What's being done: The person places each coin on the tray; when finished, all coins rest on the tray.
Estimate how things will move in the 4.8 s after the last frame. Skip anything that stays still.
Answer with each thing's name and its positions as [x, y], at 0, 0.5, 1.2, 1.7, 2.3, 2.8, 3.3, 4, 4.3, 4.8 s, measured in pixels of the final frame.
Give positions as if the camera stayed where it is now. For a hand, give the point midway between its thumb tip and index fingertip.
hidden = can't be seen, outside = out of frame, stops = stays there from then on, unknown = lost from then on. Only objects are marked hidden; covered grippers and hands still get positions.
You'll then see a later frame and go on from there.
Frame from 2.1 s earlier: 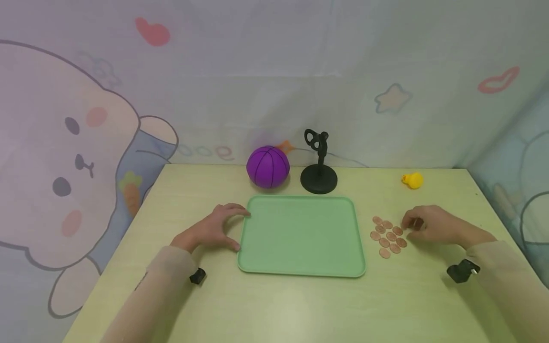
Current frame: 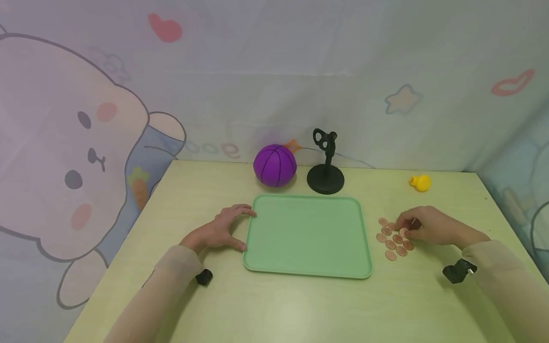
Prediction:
copper coin: [403, 232] [404, 232] [378, 221] [352, 216] [323, 212] [309, 208] [296, 211] [292, 212] stops
right hand: [390, 231] [390, 231] [368, 221] [344, 215] [317, 211] [303, 208] [292, 210] [287, 209] [287, 209] [306, 210]

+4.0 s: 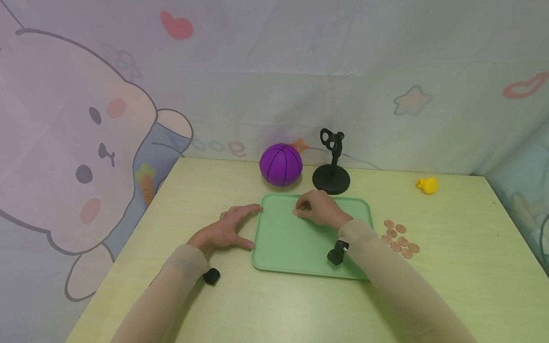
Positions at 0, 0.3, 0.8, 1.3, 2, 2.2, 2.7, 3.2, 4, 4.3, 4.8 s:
right hand: [292, 209] [292, 209] [311, 210] [339, 212] [381, 214] [388, 220] stops

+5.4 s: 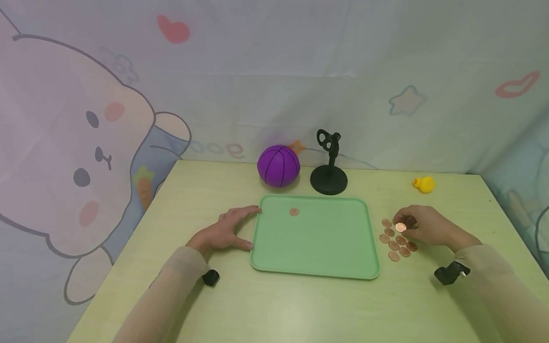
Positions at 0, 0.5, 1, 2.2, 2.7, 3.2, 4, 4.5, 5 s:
copper coin: [401, 227] [399, 226] [389, 220] [341, 212] [327, 213] [317, 211] [311, 213] stops
right hand: [388, 226] [386, 225] [376, 218] [333, 211] [319, 211] [310, 210] [305, 210] stops

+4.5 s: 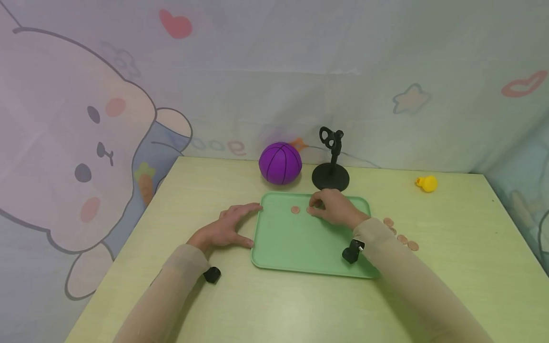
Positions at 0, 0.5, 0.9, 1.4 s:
right hand: [306, 207] [306, 207] [307, 207] [326, 205]

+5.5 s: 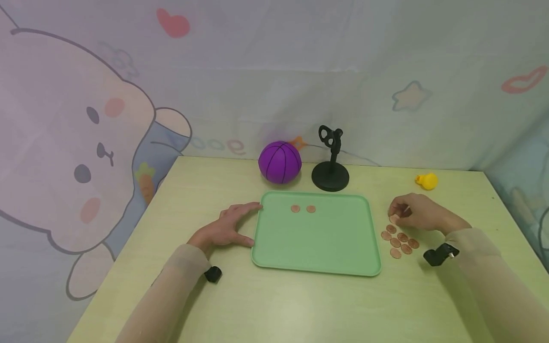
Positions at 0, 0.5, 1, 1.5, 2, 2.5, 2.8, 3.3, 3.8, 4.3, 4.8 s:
copper coin: [394, 218] [396, 218] [397, 219] [396, 217] [378, 210] [357, 208] [347, 208] [339, 210] [331, 211] stops
right hand: [383, 217] [383, 218] [384, 218] [384, 216] [368, 209] [349, 207] [339, 207] [331, 209] [324, 209] stops

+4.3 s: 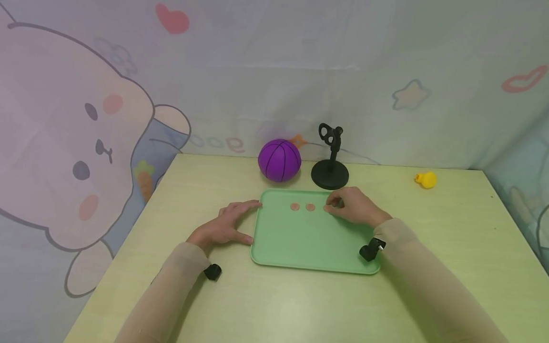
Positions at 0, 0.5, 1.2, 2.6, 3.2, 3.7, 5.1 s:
right hand: [321, 207] [322, 206] [328, 205] [376, 219] [377, 222] stops

